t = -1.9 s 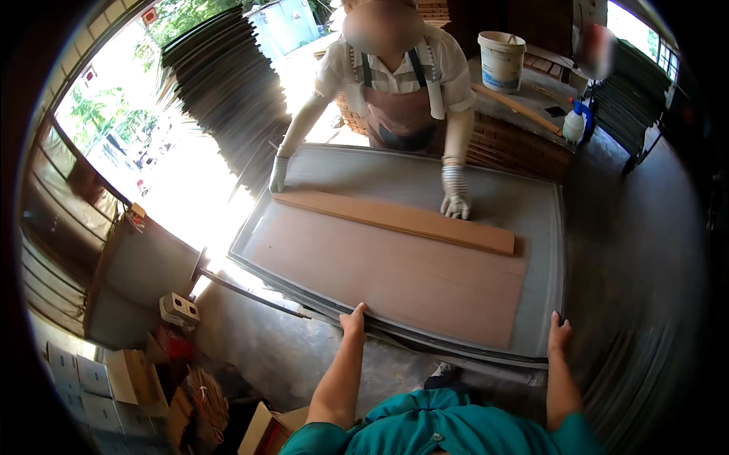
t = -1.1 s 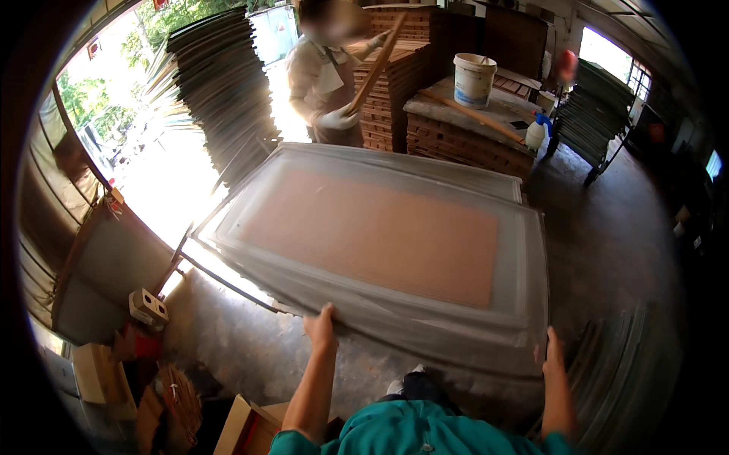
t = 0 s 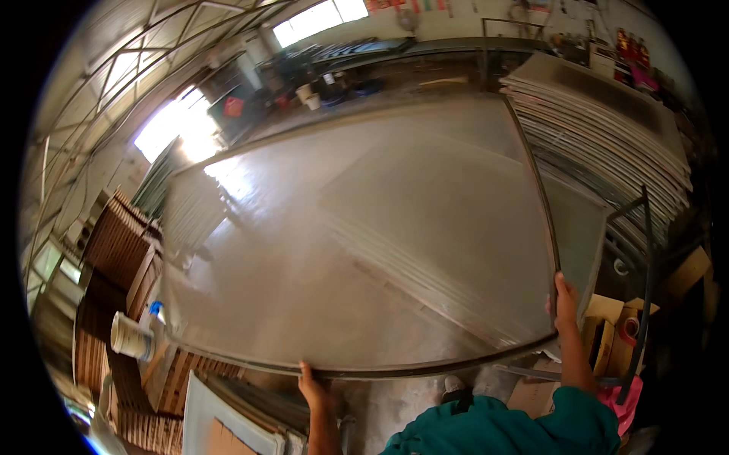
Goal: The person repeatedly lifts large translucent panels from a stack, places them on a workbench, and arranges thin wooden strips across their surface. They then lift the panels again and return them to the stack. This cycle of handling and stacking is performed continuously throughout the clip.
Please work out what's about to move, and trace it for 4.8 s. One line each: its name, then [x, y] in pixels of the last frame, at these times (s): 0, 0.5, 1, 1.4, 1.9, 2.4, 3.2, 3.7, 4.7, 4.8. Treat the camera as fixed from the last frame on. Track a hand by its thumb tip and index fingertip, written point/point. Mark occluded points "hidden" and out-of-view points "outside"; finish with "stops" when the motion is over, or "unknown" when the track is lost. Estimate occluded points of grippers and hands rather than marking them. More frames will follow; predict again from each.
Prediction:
dark-framed mesh screen: [364, 233] [483, 204] [372, 304] stops
left hand: [301, 362]/[312, 355] [414, 243]/[417, 253] [402, 360]/[398, 354] outside outside outside outside outside outside outside
right hand: [561, 273]/[554, 291] [608, 305]/[598, 316] [582, 274]/[586, 273] [339, 411]/[326, 402] outside outside outside outside outside outside

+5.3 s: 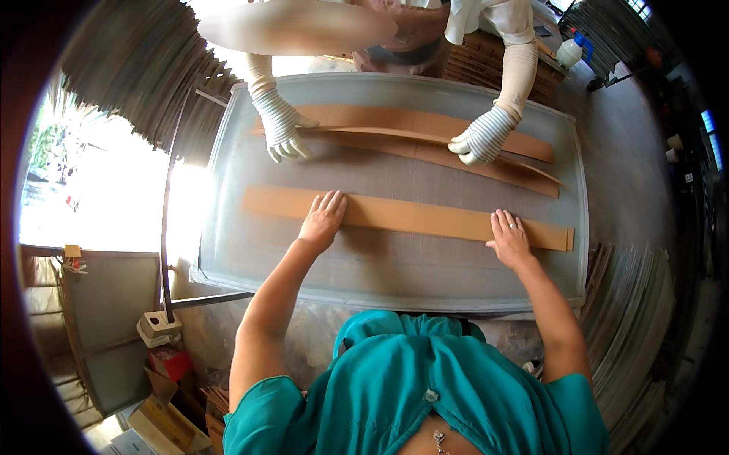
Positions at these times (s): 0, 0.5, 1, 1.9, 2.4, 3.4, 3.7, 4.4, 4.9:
white-framed mesh screen: [399, 193] [399, 193] [399, 193] [399, 193] [399, 193] [436, 191] [445, 190] [544, 256] [640, 327]
bundle of thin brown strips: [410, 216] [405, 206] [413, 205] [429, 139] [429, 139] [429, 139] [429, 139] hidden hidden
left hand: [329, 222]/[342, 199] [252, 184]/[242, 189] [241, 185]/[244, 189] [238, 298]/[241, 299] [340, 324]/[336, 321] [388, 288]/[387, 293] [388, 288]/[389, 291] [423, 359]/[430, 347] [608, 350]/[603, 340]
right hand: [488, 245]/[494, 216] [544, 226]/[566, 221] [578, 222]/[578, 231] [525, 370]/[522, 371] [545, 361]/[543, 359] [570, 266]/[571, 265] [566, 267]/[569, 265] [607, 338]/[597, 354] [599, 424]/[590, 424]

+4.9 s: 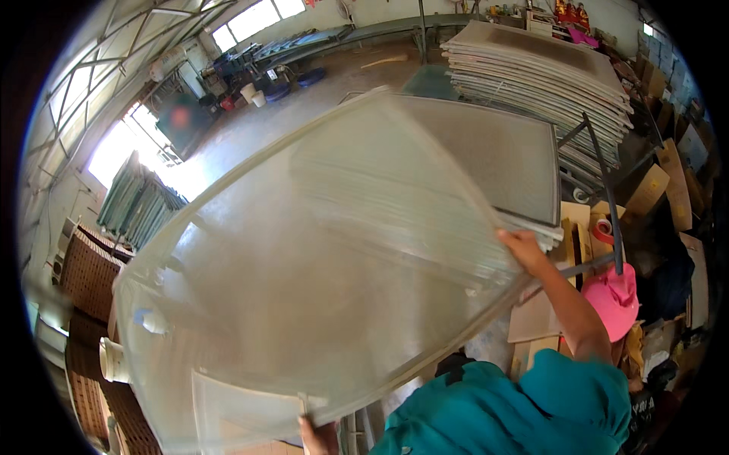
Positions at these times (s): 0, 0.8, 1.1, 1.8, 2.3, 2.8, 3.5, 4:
white-framed mesh screen: [313, 273] [441, 126] [454, 151] [370, 124] stops
left hand: [302, 419]/[310, 400] [379, 181]/[395, 188] [394, 178]/[402, 185] [396, 324]/[394, 322] outside outside outside outside
right hand: [501, 232]/[504, 246] [591, 191]/[584, 199] [576, 201]/[572, 211] [490, 225]/[486, 210] outside outside [284, 453]/[266, 454] [274, 454]/outside

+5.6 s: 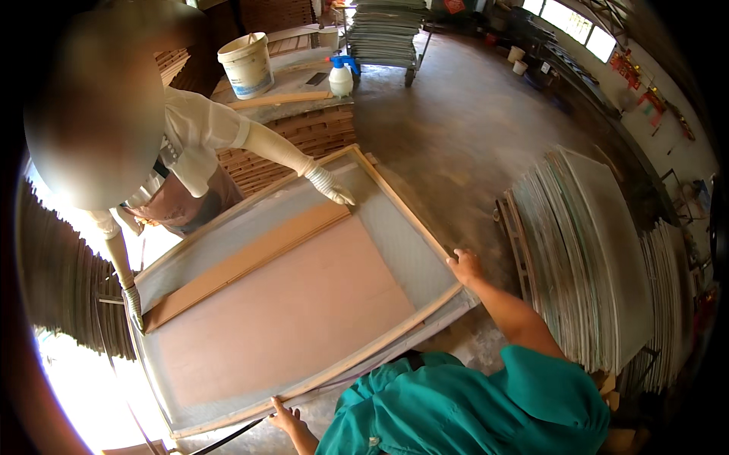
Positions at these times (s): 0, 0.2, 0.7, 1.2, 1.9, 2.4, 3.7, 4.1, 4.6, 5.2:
wood-framed mesh screen: [290, 296] [292, 291] [282, 311] [272, 310] [282, 326] [299, 308] [639, 265] [610, 237] stops
bundle of thin brown strips: hidden hidden hidden hidden hidden [291, 350] [291, 350] [291, 350] [291, 350] [301, 370]
left hand: [271, 397]/[272, 409] [270, 397]/[268, 409] [277, 401]/[284, 409] [275, 396]/[281, 399] [282, 440]/[286, 427] outside/[319, 437] [607, 239]/[601, 241] [593, 269]/[585, 261] [441, 383]/[428, 376] outside
right hand: [448, 260]/[457, 251] [435, 255]/[445, 255] [435, 256]/[446, 257] [433, 247]/[441, 248] [473, 246]/[469, 259] [589, 273]/[576, 264] [626, 367]/[620, 370] [629, 367]/[629, 372] [525, 317]/[524, 303] [349, 368]/[340, 348]

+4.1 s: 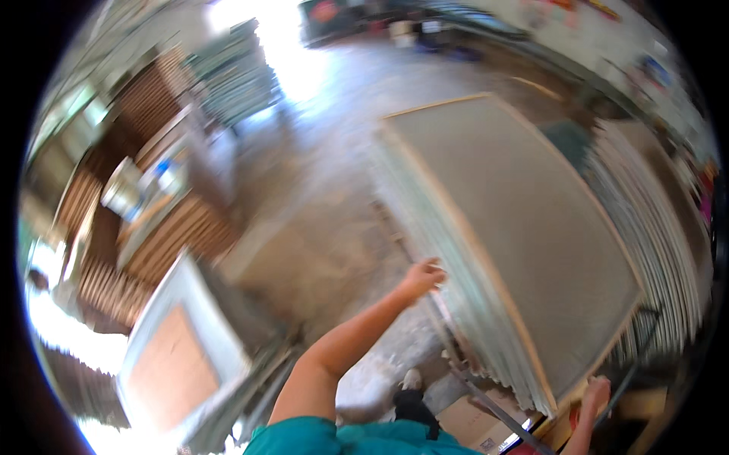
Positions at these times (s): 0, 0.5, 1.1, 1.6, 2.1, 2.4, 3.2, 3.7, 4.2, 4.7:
bundle of thin brown strips: [188, 398] [188, 398] [194, 414] [185, 403] [179, 404] [175, 412] [174, 378] [154, 347] stops
left hand: [443, 274]/[437, 261] [254, 428]/[251, 420] outside [169, 429]/[167, 425] [170, 420]/[161, 398] [173, 427]/[168, 423] [165, 402]/[158, 384] [178, 430]/[175, 423] [202, 423]/[202, 418] [239, 453]/[238, 452]
right hand: [594, 380]/[597, 385] [307, 371]/[297, 356] [202, 411]/[194, 397] [200, 392]/[189, 380] [201, 392]/[187, 379] [197, 394]/[195, 390] [190, 365]/[180, 355] [224, 419]/[221, 413] [292, 376]/[293, 372] [351, 367]/[352, 365]

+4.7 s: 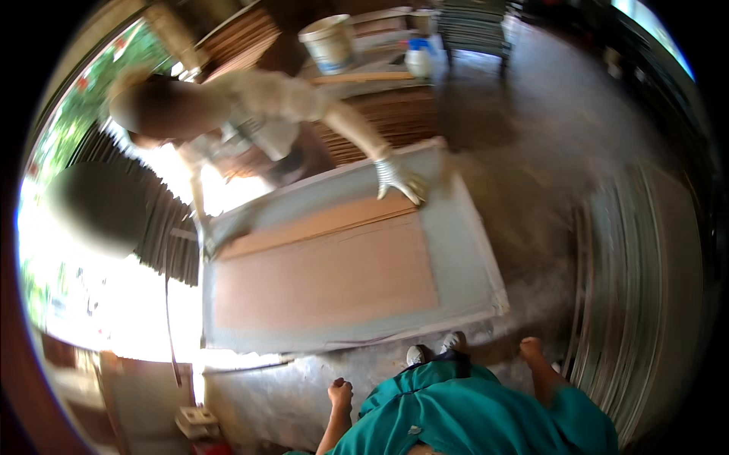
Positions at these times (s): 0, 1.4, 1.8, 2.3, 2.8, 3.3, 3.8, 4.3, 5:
cloth-edged mesh screen: [347, 256] [332, 266] [329, 264] [349, 281] [402, 255] [478, 282] [487, 302] [519, 198] [682, 232]
left hand: [348, 383]/[343, 379] [343, 381]/[340, 379] [303, 342]/[312, 343] [297, 371]/[302, 374] [364, 366]/[372, 363] [539, 270]/[533, 273] [519, 254]/[517, 259] [580, 132]/[568, 130] [628, 145]/[618, 135]
right hand: [521, 344]/[521, 342] [494, 270]/[499, 272] [502, 268]/[503, 275] [529, 321]/[526, 330] [557, 366]/[547, 372] [507, 424]/[499, 428] [511, 425]/[506, 426] [561, 360]/[552, 369] [651, 370]/[646, 371]

